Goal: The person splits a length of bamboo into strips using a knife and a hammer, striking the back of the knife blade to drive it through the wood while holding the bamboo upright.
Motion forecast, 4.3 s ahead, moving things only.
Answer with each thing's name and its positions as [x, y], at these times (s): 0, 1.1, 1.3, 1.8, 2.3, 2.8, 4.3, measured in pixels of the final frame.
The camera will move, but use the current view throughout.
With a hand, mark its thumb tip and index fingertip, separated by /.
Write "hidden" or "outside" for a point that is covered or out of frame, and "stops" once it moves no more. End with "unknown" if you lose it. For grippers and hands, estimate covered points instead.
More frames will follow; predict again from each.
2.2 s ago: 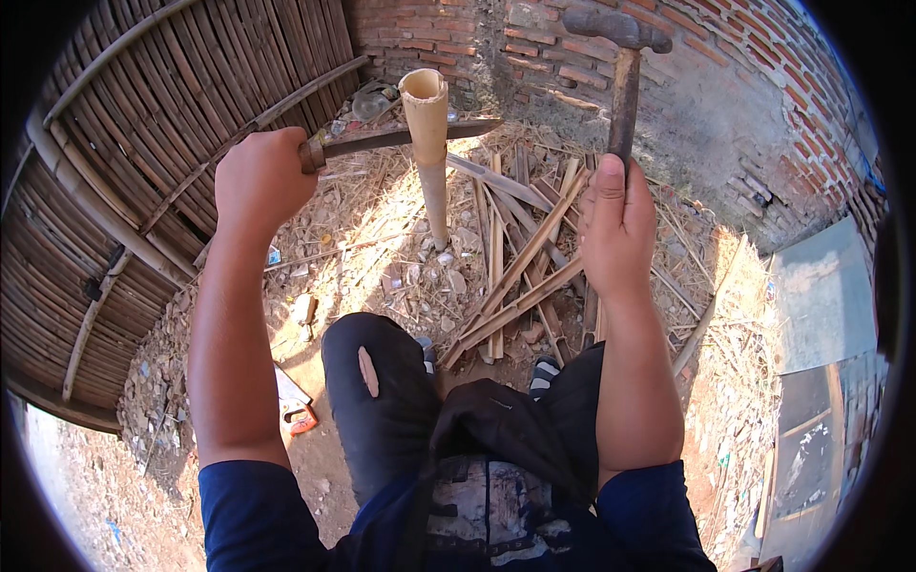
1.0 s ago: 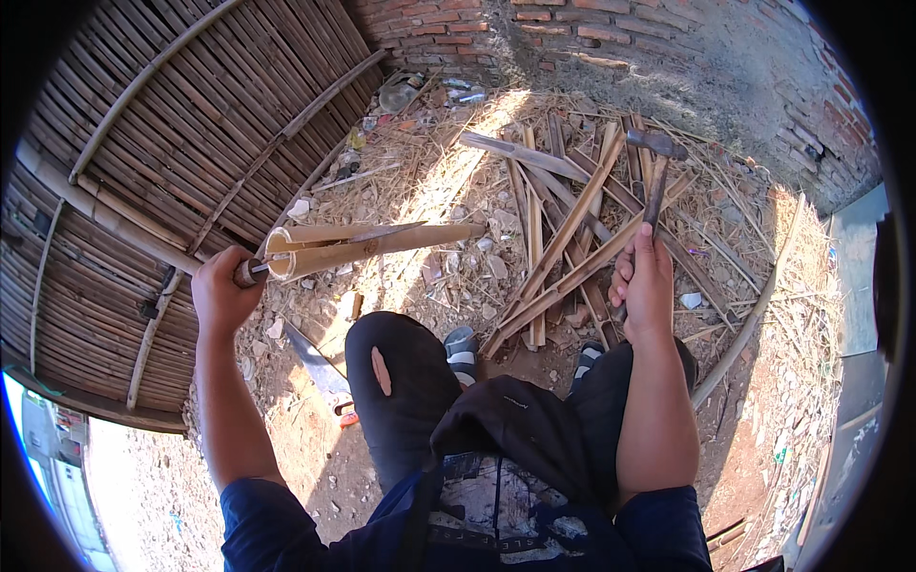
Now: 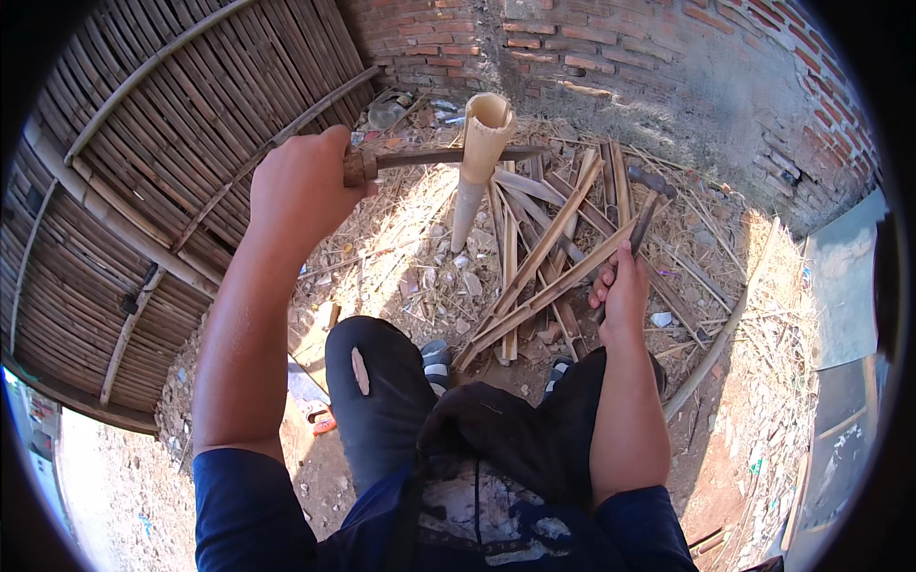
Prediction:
pale bamboo pole: [475, 172] [451, 148] [432, 145] [425, 153] [427, 147] stops
long knife with wooden handle: [422, 157] [420, 117] [404, 117] [410, 115] [404, 112] [391, 114] [395, 113]
ball-peen hammer: [641, 226] [502, 148] [533, 75] [523, 64] [573, 44] [560, 42] [528, 63]
left hand: [363, 193]/[335, 167] [394, 151]/[354, 143] [378, 152]/[343, 147] [389, 150]/[352, 146] [386, 144]/[347, 147] [374, 145]/[340, 146] [374, 148]/[345, 145]
right hand: [621, 243]/[614, 261] [526, 183]/[543, 195] [542, 141]/[554, 168] [526, 133]/[542, 164] [554, 112]/[558, 152] [521, 123]/[535, 151] [514, 123]/[545, 153]

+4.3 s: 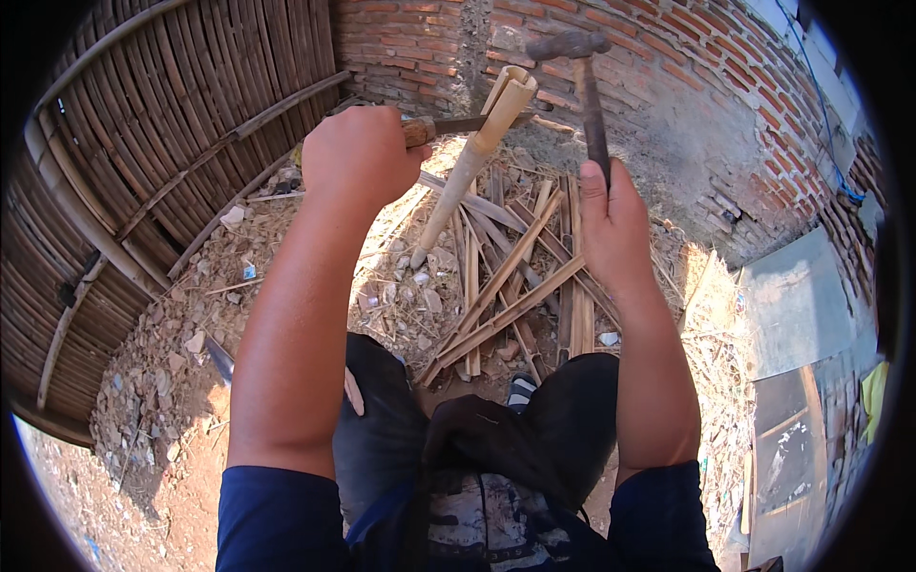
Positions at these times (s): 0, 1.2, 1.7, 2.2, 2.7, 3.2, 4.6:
long knife with wooden handle: [449, 126] [433, 129] [437, 130] [433, 132] [436, 135] [452, 138] [440, 143]
ball-peen hammer: [593, 117] [555, 100] [572, 90] [563, 90] [587, 92] [574, 124] [559, 124]
left hand: [422, 155]/[385, 145] [410, 160]/[375, 156] [416, 162]/[375, 158] [413, 164]/[373, 161] [412, 166]/[377, 160] [430, 170]/[393, 163] [392, 172]/[381, 167]
right hand: [577, 165]/[582, 192] [568, 140]/[578, 170] [568, 136]/[576, 165] [556, 140]/[566, 165] [572, 142]/[575, 172] [571, 171]/[575, 196] [561, 174]/[566, 200]

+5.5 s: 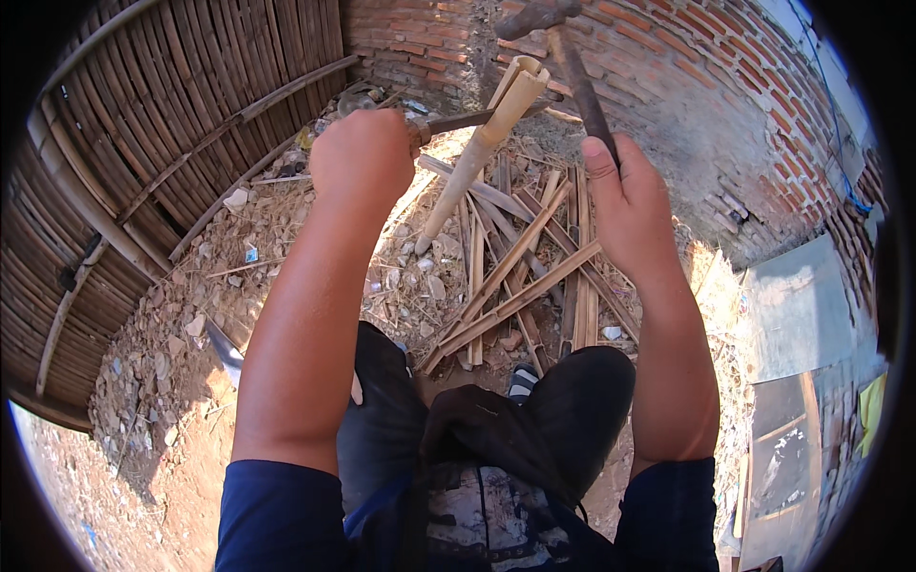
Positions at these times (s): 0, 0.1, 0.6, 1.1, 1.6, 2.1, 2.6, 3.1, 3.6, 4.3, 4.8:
pale bamboo pole: [478, 152] [480, 150] [470, 150] [467, 148] [468, 148] [470, 149] [470, 148] [469, 149] [471, 150] [458, 151] [455, 147]
long knife with wooden handle: [449, 123] [451, 123] [441, 122] [436, 122] [437, 123] [440, 127] [438, 123] [435, 128] [440, 129] [427, 127] [425, 127]
ball-peen hammer: [582, 93] [640, 79] [609, 87] [615, 87] [602, 96] [610, 99] [568, 110] [511, 152] [513, 153] [549, 111] [585, 76]
right hand: [590, 142]/[592, 166] [604, 134]/[600, 160] [572, 145]/[578, 170] [584, 143]/[589, 171] [572, 151]/[574, 172] [570, 158]/[576, 174] [546, 167]/[567, 186] [531, 175]/[550, 188] [525, 180]/[548, 190] [551, 155]/[565, 180] [562, 134]/[574, 155]

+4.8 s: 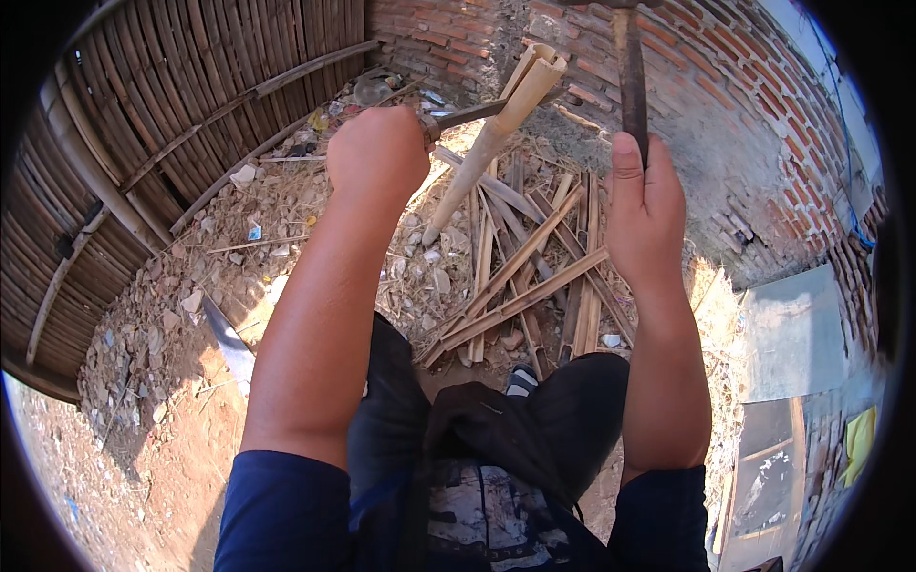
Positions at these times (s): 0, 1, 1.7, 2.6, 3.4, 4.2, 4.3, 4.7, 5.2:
long knife with wooden handle: [459, 117] [461, 118] [472, 124] [471, 124] [469, 121] [455, 120] [456, 119] [452, 120] [467, 151]
ball-peen hammer: [633, 89] [636, 87] [550, 158] [544, 162] [601, 119] [647, 79] [655, 83] [600, 88] [591, 120]
left hand: [423, 148]/[403, 141] [420, 149]/[402, 146] [434, 150]/[420, 144] [431, 153]/[417, 148] [430, 153]/[414, 149] [418, 154]/[396, 147] [420, 155]/[396, 147] [406, 155]/[395, 148] [427, 188]/[413, 183]
right hand: [606, 142]/[611, 164] [599, 142]/[603, 166] [560, 192]/[577, 207] [556, 197]/[570, 209] [572, 172]/[583, 185] [623, 128]/[622, 149] [610, 139]/[612, 160] [582, 142]/[592, 163] [588, 172]/[599, 196]

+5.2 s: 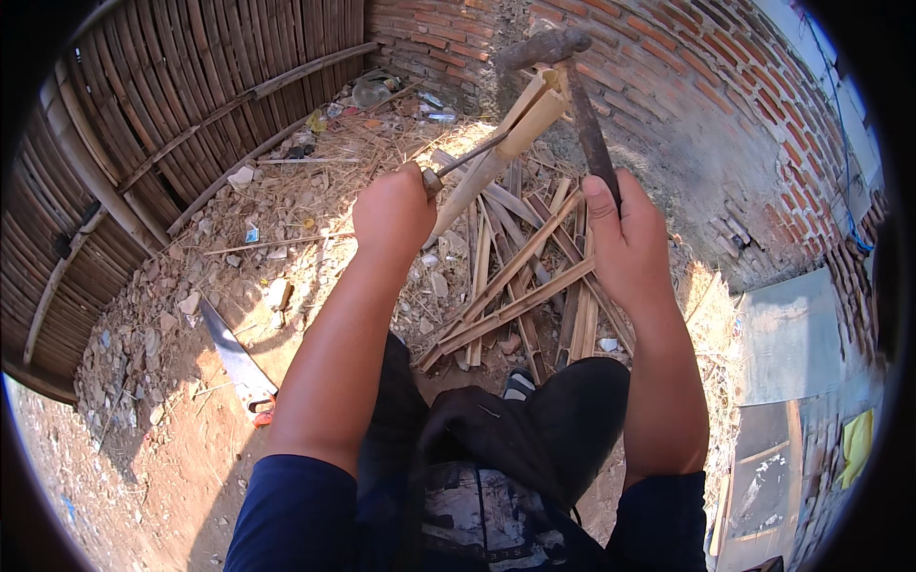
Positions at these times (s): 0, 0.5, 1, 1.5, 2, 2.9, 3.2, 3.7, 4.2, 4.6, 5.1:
pale bamboo pole: [494, 160] [506, 167] [515, 163] [535, 151] [563, 199] [568, 179] [561, 177] [545, 161] [553, 175] stops
long knife with wooden handle: [464, 159] [473, 166] [487, 152] [509, 132] [541, 181] [548, 161] [541, 154] [519, 141] [529, 154] stops
ball-peen hammer: [588, 129] [653, 214] [719, 183] [682, 208] [738, 229] [657, 213] [716, 226] [694, 207] [669, 199] [646, 201] [664, 203]
left hand: [424, 195]/[410, 190] [431, 195]/[410, 192] [457, 175]/[417, 167] [472, 153]/[439, 144] [489, 188]/[473, 174] [505, 177]/[478, 162] [483, 168]/[471, 157] [470, 162]/[448, 146] [471, 168]/[455, 154] [474, 165]/[456, 153] [464, 162]/[452, 149]
right hand: [585, 181]/[595, 204] [642, 252]/[624, 256] [708, 221]/[686, 209] [676, 240]/[661, 242] [727, 268]/[713, 260] [658, 248]/[644, 257] [700, 257]/[669, 263] [690, 250]/[674, 248] [669, 241]/[659, 238] [659, 240]/[640, 245] [670, 243]/[647, 251]

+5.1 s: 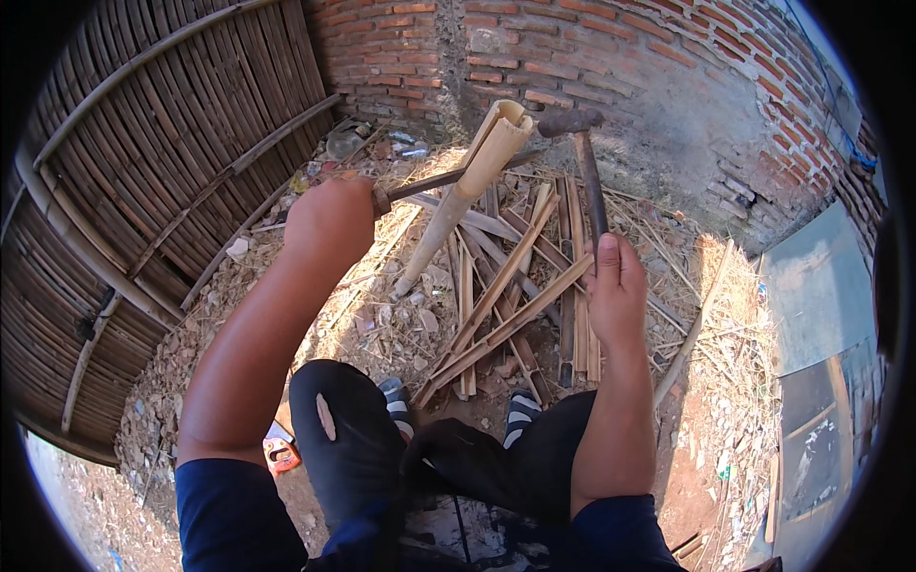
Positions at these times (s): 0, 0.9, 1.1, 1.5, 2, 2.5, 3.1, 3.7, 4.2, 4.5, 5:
pale bamboo pole: [461, 196] [444, 191] [446, 195] [443, 195] [438, 197] [426, 198] [426, 196] [427, 196] [436, 197] [435, 199] [427, 199]
long knife with wooden handle: [429, 182] [406, 180] [408, 185] [405, 186] [400, 188] [385, 189] [387, 185] [389, 188] [397, 188] [395, 194] [386, 200]
ball-peen hammer: [593, 190] [544, 188] [613, 172] [579, 181] [600, 177] [620, 179] [519, 209] [528, 199] [556, 192] [514, 215] [509, 218]
left hand: [366, 212]/[355, 202] [334, 216]/[333, 199] [333, 219]/[335, 201] [328, 216]/[331, 202] [322, 218]/[324, 207] [308, 215]/[310, 206] [306, 212]/[312, 203] [310, 219]/[314, 208] [320, 216]/[323, 207] [318, 218]/[321, 209] [310, 226]/[313, 215]
right hand: [608, 234]/[589, 249] [569, 230]/[566, 245] [615, 230]/[597, 244] [590, 234]/[575, 249] [598, 233]/[579, 255] [607, 233]/[580, 251] [535, 250]/[538, 265] [542, 241]/[534, 263] [561, 240]/[547, 260] [525, 250]/[525, 265] [518, 255]/[522, 271]

